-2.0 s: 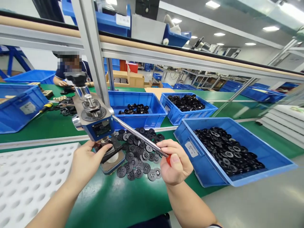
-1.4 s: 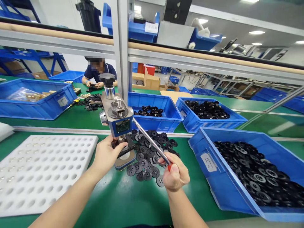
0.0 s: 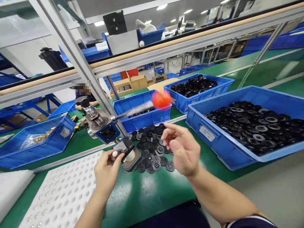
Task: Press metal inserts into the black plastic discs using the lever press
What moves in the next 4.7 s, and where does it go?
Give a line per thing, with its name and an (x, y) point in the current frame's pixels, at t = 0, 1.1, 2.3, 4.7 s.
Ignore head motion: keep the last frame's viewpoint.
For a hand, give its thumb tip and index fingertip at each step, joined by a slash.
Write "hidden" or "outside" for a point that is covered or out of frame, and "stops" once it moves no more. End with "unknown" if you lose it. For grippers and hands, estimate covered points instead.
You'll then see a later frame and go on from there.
press lever with red ball knob: (142, 108) (139, 87) stops
left hand: (122, 153)/(118, 152) (140, 180)/(140, 176) (83, 168)/(78, 169) (127, 182)/(126, 181)

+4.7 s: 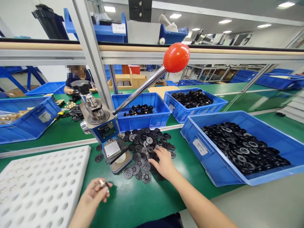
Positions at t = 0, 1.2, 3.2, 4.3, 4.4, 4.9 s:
small cylindrical metal insert: (103, 184) (127, 190) (125, 189) (128, 188) (127, 188) (122, 185)
black plastic disc: (154, 157) (139, 181) hidden (128, 183) (127, 183) (125, 187)
left hand: (111, 187)/(109, 184) (131, 190)/(131, 185) (127, 192)/(128, 185) (129, 192)/(130, 189) (129, 192)/(129, 190) (128, 191)/(127, 195)
right hand: (150, 159)/(151, 150) (138, 182)/(137, 179) unknown

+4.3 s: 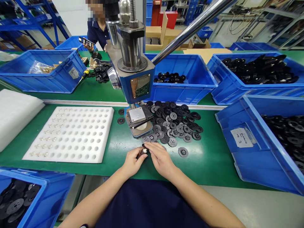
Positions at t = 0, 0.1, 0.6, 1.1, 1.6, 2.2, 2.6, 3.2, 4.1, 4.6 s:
small cylindrical metal insert: (144, 151) (143, 150) (139, 147) (135, 144) (134, 144) (138, 153) (138, 150) hidden hidden hidden
black plastic disc: (146, 148) (144, 147) (142, 149) (135, 143) (134, 144) (138, 152) (138, 150) (143, 155) stops
black plastic disc with hub: hidden hidden hidden hidden (165, 140) (164, 152) (165, 151) (145, 153) stops
left hand: (145, 154)/(145, 151) (145, 154)/(145, 152) (144, 153)/(143, 155) (137, 146)/(139, 145) (139, 147)/(139, 145) (141, 154)/(142, 153) (141, 153)/(141, 151) (145, 155)/(146, 154) stops
right hand: (151, 151)/(143, 144) (151, 153)/(142, 144) (146, 163)/(142, 146) (170, 131)/(166, 124) (167, 138)/(163, 135) (161, 156)/(162, 148) (162, 153)/(163, 147) (141, 159)/(142, 150) (141, 160)/(142, 152) (142, 158)/(144, 151)

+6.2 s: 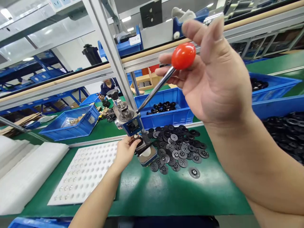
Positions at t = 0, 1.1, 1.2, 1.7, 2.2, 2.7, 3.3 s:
press lever with red ball knob: (160, 84) (178, 128) (176, 131) (174, 134) (170, 134) (167, 136) (174, 134)
right hand: (199, 35)/(180, 32) (213, 133)/(202, 141) (209, 137)/(199, 145) (206, 146)/(192, 144) (200, 148)/(187, 141) (196, 152)/(187, 144) (194, 147)/(184, 141)

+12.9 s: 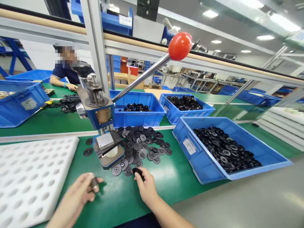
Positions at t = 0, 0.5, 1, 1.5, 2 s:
black plastic disc: (138, 174) (123, 183) (119, 180) (118, 181) (117, 182)
right hand: (136, 172)/(134, 170) (123, 184)/(117, 179) (121, 190)/(116, 175) (114, 205)/(116, 176) (114, 209)/(115, 177)

